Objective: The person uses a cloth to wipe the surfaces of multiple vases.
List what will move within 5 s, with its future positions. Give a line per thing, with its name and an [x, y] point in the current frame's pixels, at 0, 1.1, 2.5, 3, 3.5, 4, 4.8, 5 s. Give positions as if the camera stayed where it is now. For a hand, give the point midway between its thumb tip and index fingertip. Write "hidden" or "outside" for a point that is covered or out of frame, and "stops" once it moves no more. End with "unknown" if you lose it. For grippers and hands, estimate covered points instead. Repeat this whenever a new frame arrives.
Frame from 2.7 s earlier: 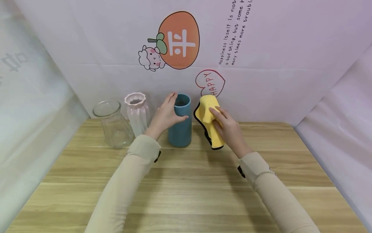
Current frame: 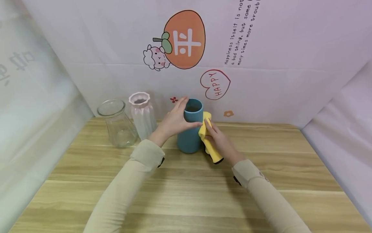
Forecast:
yellow cloth with black trim: [209, 137] [213, 139] [215, 137] [217, 145] [215, 124] [215, 138] [216, 140] [215, 128]
right hand: [208, 129] [213, 129] [214, 128] [215, 137] [217, 116] [215, 128] [216, 131] [217, 119]

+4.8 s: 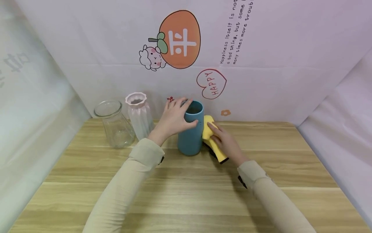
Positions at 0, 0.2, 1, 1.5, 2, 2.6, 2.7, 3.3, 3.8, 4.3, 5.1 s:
yellow cloth with black trim: [213, 139] [212, 127] [208, 140] [212, 143] [207, 123] [208, 138] [209, 143] [208, 134] [207, 129] [210, 146] [207, 123]
right hand: [213, 130] [213, 118] [208, 131] [211, 133] [209, 113] [208, 129] [207, 133] [209, 124] [209, 118] [208, 137] [209, 113]

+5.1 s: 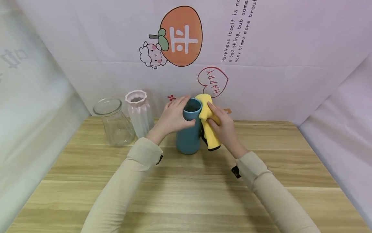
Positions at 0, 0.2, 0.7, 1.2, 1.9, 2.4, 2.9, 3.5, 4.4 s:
yellow cloth with black trim: [208, 122] [208, 123] [209, 138] [211, 142] [209, 121] [209, 133] [210, 143] [209, 124] [212, 145]
right hand: [211, 112] [210, 113] [208, 128] [210, 132] [211, 112] [209, 122] [209, 134] [212, 114] [209, 138]

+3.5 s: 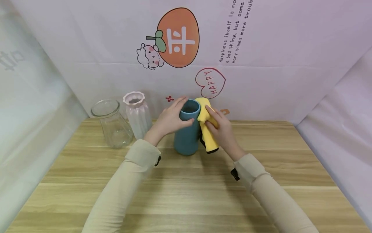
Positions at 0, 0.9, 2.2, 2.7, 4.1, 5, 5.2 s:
yellow cloth with black trim: [207, 125] [210, 145] [206, 138] [208, 145] [209, 144] [206, 125] [206, 129]
right hand: [209, 115] [207, 139] [206, 128] [207, 135] [207, 136] [208, 114] [207, 119]

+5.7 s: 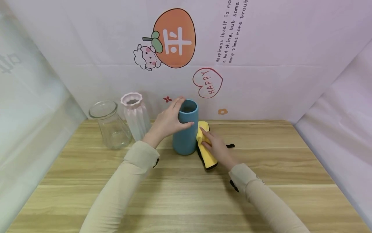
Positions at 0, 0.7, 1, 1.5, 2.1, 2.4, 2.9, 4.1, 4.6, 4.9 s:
yellow cloth with black trim: [206, 145] [206, 125] [206, 124] [204, 133] [208, 145] [206, 138] [203, 125] [204, 139] [204, 125] [205, 135]
right hand: [205, 135] [208, 115] [207, 113] [205, 122] [205, 136] [206, 128] [205, 114] [204, 129] [205, 115] [205, 124]

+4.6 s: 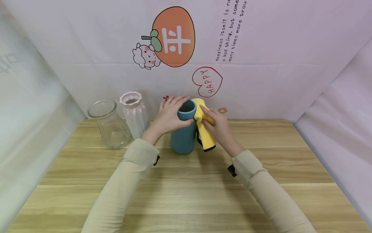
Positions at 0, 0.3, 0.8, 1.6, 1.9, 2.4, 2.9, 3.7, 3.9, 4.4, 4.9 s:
yellow cloth with black trim: [204, 124] [205, 134] [207, 143] [205, 125] [205, 123] [204, 138] [207, 142] [200, 128] [202, 135] [205, 141] [205, 129]
right hand: [204, 114] [204, 123] [204, 137] [206, 114] [205, 111] [203, 127] [205, 132] [201, 115] [201, 123] [203, 134] [205, 117]

